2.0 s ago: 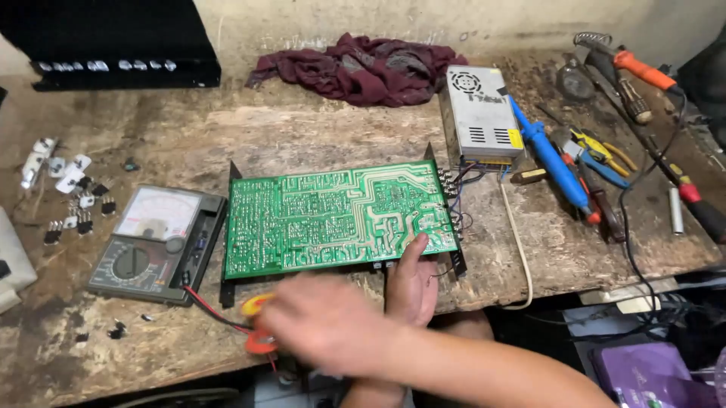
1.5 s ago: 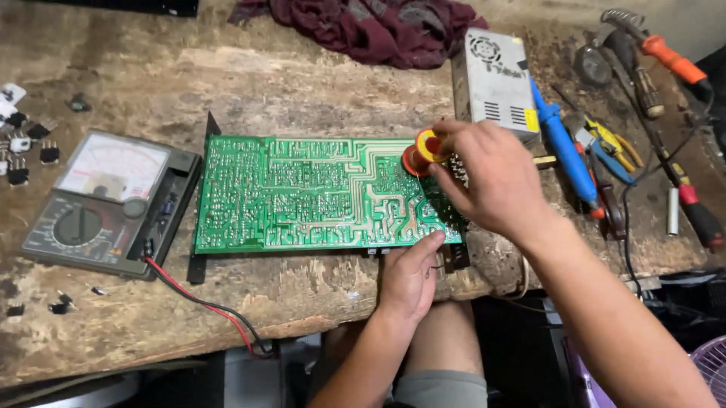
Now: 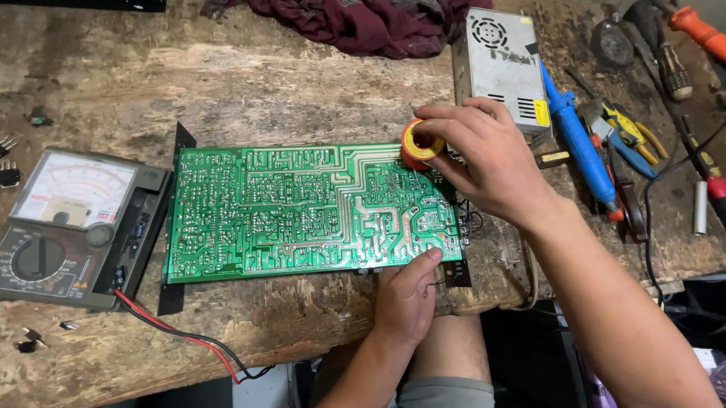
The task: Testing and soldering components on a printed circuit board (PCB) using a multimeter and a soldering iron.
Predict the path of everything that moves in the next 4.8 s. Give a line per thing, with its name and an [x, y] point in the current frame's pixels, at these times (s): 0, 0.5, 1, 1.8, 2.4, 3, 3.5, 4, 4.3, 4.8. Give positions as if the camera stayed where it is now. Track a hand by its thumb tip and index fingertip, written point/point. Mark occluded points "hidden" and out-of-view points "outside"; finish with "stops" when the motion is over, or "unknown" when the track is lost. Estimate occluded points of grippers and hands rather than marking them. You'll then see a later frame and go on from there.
orange soldering iron: [694, 27] [694, 27] [694, 27] [690, 199] [530, 264] [534, 265] [536, 268] [543, 264] [539, 264] [548, 269]
left hand: [439, 254]/[415, 283] [441, 256]/[417, 284] [428, 270]/[428, 256] [435, 257]/[424, 288] [438, 255]/[434, 263] [438, 256]/[432, 271] [439, 257]/[425, 280] [438, 255]/[435, 253] [438, 255]/[436, 247] [439, 256]/[441, 264]
right hand: [428, 155]/[419, 128] [431, 162]/[428, 133] [696, 40]/[655, 52] [710, 203]/[677, 231] [559, 279]/[557, 249] [567, 281]/[560, 251] [567, 284]/[564, 255] [581, 275]/[578, 246] [576, 274]/[568, 244] [586, 282]/[578, 252]

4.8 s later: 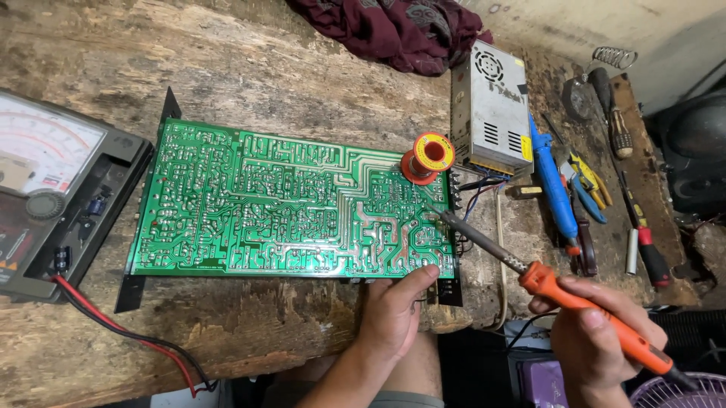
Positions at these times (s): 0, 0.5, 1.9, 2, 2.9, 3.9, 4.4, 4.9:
orange and yellow solder spool: [429, 159] [429, 159] [437, 271] [434, 309] [399, 133] [390, 142] [393, 141] [400, 145]
orange soldering iron: [560, 295] [514, 294] [558, 355] [528, 351] [505, 282] [500, 256] [499, 256] [502, 264]
left hand: [434, 273]/[436, 281] [433, 269]/[423, 291] [471, 305]/[472, 262] [468, 345]/[473, 299] [407, 142]/[408, 114] [389, 153]/[390, 115] [391, 152]/[395, 114] [397, 153]/[402, 114]
right hand: [586, 311]/[574, 282] [477, 315]/[497, 295] [520, 368]/[541, 348] [490, 358]/[519, 354] [508, 286]/[506, 264] [511, 260]/[499, 241] [511, 260]/[499, 241] [513, 271]/[505, 249]

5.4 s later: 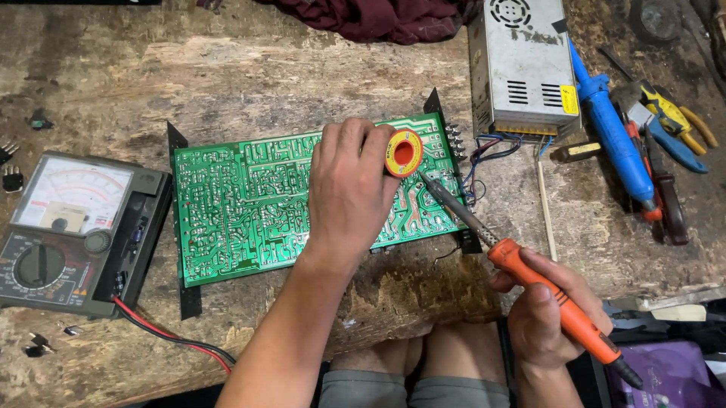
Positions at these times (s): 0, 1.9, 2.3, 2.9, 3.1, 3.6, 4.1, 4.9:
orange and yellow solder spool: [402, 153] hidden [310, 306] [310, 348] [295, 359] [188, 188] [123, 85] [123, 85]
orange soldering iron: [530, 275] outside outside stops
right hand: [540, 287]/[531, 256] outside outside [577, 311]/[578, 291] [590, 319]/[588, 295] [579, 296]/[571, 279] [569, 307]/[560, 286] outside

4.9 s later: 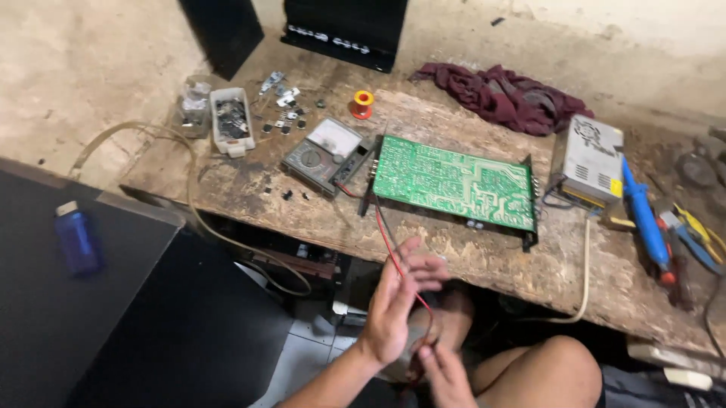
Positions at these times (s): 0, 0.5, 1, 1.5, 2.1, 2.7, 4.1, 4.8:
red multimeter probe: [424, 351] [421, 402] [453, 261] [484, 131] [501, 164] [500, 169] stops
black multimeter probe: [415, 368] [542, 328] [592, 276] [573, 199] [534, 184] [533, 184] [532, 195] [529, 202]
left hand: [414, 283]/[428, 250] [436, 395]/[411, 398] [260, 359]/[261, 394] [510, 124]/[504, 142] [510, 167]/[511, 166] [507, 171]/[509, 171] [509, 179]/[502, 179] [512, 175]/[506, 177]
right hand: [422, 352]/[412, 350] [522, 330]/[503, 318] [583, 269]/[578, 266] [562, 190]/[550, 187] [529, 183]/[528, 178] [529, 182]/[526, 180] [526, 195]/[524, 189] [528, 202]/[525, 196]

